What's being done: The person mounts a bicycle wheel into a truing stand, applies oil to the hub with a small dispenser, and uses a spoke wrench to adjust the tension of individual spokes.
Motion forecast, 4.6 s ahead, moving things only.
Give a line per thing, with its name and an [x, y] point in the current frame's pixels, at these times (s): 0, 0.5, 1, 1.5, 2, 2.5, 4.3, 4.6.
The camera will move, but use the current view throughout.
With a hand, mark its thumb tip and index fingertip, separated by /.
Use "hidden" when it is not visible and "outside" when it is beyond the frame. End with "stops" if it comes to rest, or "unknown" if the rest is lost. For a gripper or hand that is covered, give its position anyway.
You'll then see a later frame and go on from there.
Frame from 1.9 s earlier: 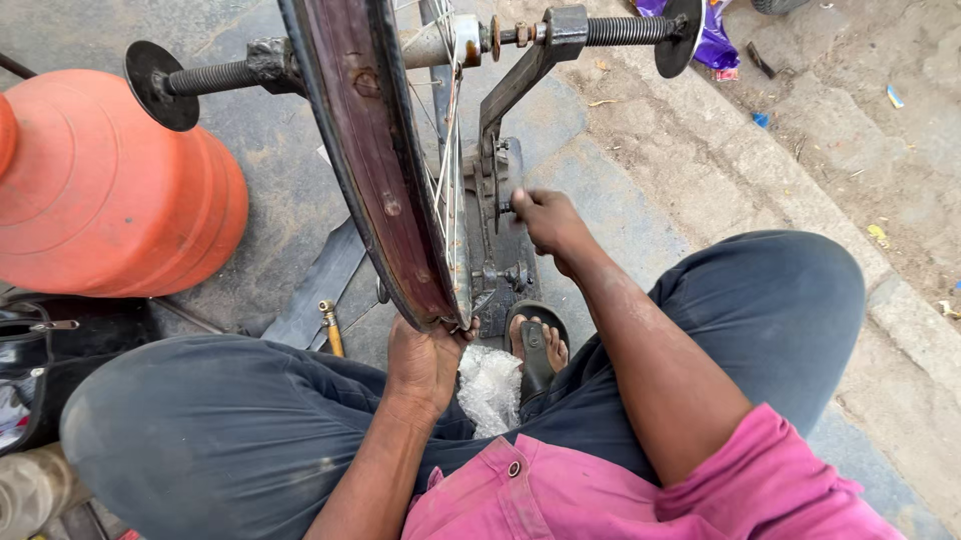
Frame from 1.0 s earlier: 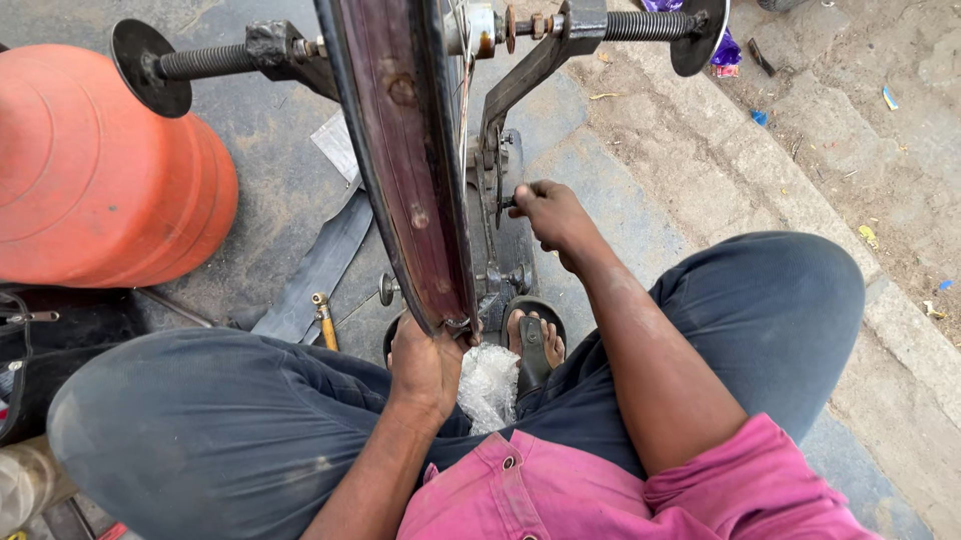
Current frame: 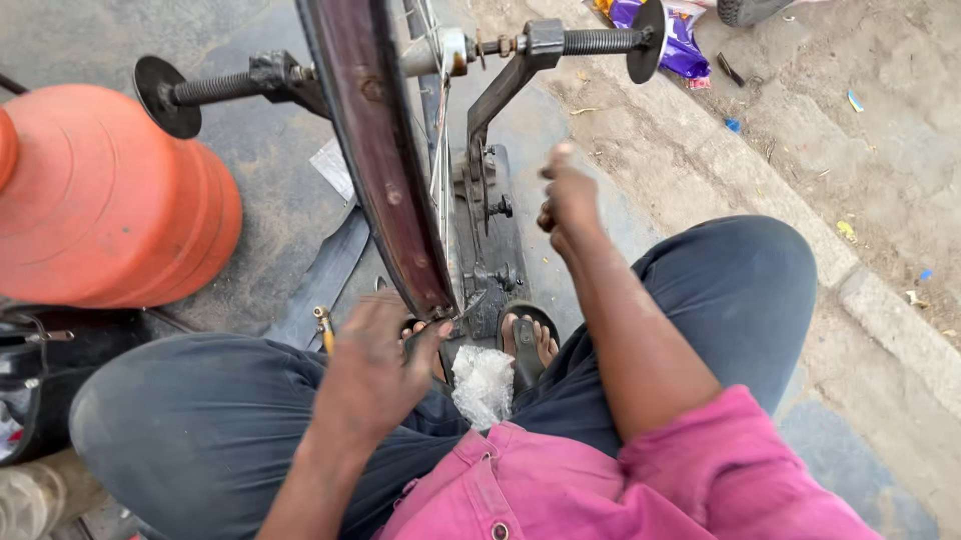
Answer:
bicycle wheel with maroon rim strip: [390, 135] [448, 115] [411, 125] [411, 125] [411, 125] [415, 114] [410, 123] [414, 165]
round metal spoke wrench: hidden [588, 212] hidden hidden hidden [565, 225] [551, 228] [554, 222]
left hand: [442, 328]/[430, 299] [296, 145]/[332, 165] [395, 286]/[394, 262] [367, 253]/[376, 267] [399, 290]/[372, 253] [413, 264]/[398, 218] [447, 321]/[442, 301] [308, 257]/[325, 239]
right hand: [562, 151]/[539, 176] [579, 166]/[581, 192] [517, 247]/[515, 272] [546, 222]/[539, 227] [536, 211]/[530, 231] [566, 214]/[566, 202] [554, 210]/[552, 211] [553, 206]/[556, 201]

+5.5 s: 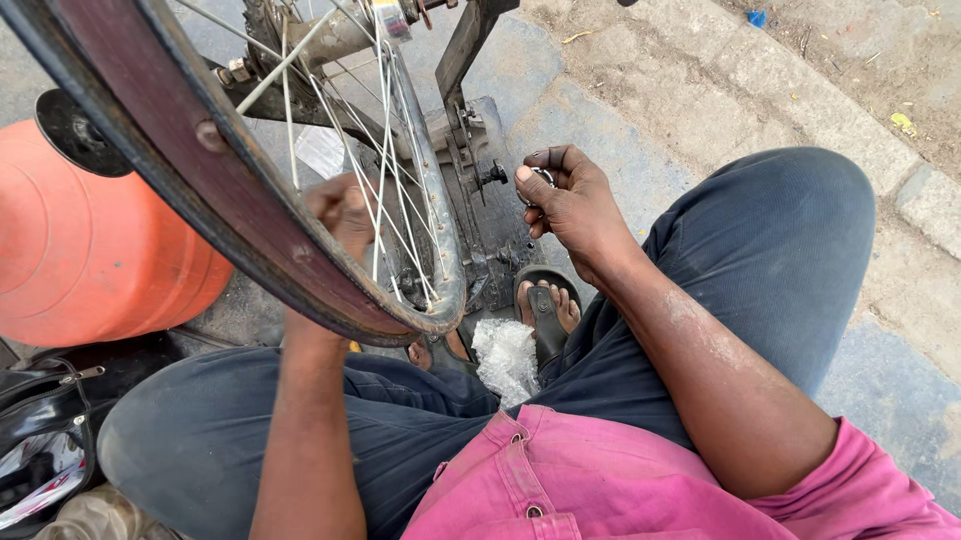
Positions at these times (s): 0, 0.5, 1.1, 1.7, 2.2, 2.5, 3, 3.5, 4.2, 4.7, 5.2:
bicycle wheel with maroon rim strip: [285, 150] [287, 144] [287, 144] [285, 151] [269, 135] [256, 134] [264, 146] [262, 142] [274, 128] [283, 109] [254, 107]
round metal spoke wrench: [535, 186] [534, 184] [532, 186] [534, 185] [518, 183] [478, 214] hidden hidden hidden [429, 273] [412, 264]
left hand: [363, 203]/[363, 196] [313, 238]/[355, 226] [313, 182]/[324, 195] [365, 196]/[356, 173] [391, 190]/[392, 162] [383, 204]/[388, 185] [380, 212]/[406, 202] [436, 221]/[428, 202] [419, 254]/[427, 245] [414, 307]/[432, 241] [423, 297]/[436, 265]
right hand: [519, 172]/[527, 165] [516, 175]/[522, 170] [518, 176]/[522, 170] [516, 174]/[522, 171] [523, 171]/[509, 163] [484, 206]/[479, 191] [430, 222]/[430, 212] [443, 262]/[431, 219] [447, 284]/[430, 238] [447, 273]/[436, 257] [434, 286]/[429, 275]

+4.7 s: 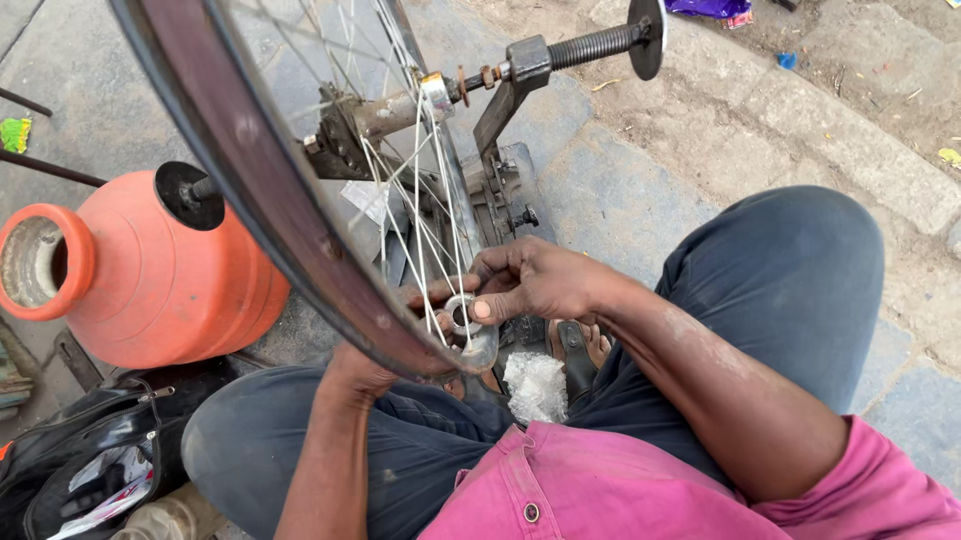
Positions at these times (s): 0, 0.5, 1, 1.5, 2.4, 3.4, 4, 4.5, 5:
bicycle wheel with maroon rim strip: [330, 180] [305, 180] [311, 213] [310, 214] [319, 230] [303, 223] [319, 220] [318, 222] [314, 236]
round metal spoke wrench: [461, 314] [445, 305] [430, 296] [416, 289] [463, 333] [459, 343] [466, 301] [433, 279] [463, 328]
left hand: [447, 350]/[462, 285] [455, 337]/[467, 304] [467, 295]/[458, 300] [423, 281]/[419, 265] [450, 344]/[457, 310] [441, 358]/[460, 305] [495, 304]/[464, 288] [428, 279]/[427, 260] [444, 330]/[460, 306]
right hand: [477, 314]/[467, 298] [465, 328]/[460, 315] [479, 312]/[470, 277] [469, 274]/[480, 267] [465, 257]/[470, 250] [461, 270]/[472, 265] [480, 227]/[476, 213] [473, 226]/[480, 224] [462, 228]/[475, 229]

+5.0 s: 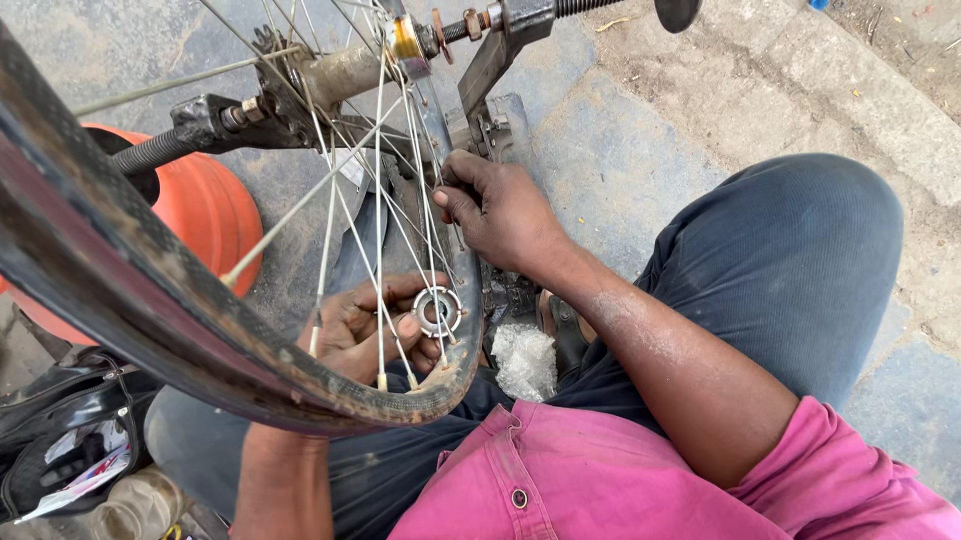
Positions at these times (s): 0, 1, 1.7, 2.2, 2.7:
bicycle wheel with maroon rim strip: [263, 202] [267, 157] [267, 142] [277, 156] [261, 147]
round metal spoke wrench: [437, 310] [440, 319] [420, 295] [428, 235] [440, 274]
left hand: [416, 314]/[434, 285] [447, 341]/[458, 304] [399, 288]/[410, 265] [428, 235]/[420, 215] [441, 275]/[440, 245]
right hand: [438, 195]/[453, 196] [438, 198]/[456, 207] [434, 197]/[448, 199] [443, 193]/[442, 191] [437, 220]/[438, 229]

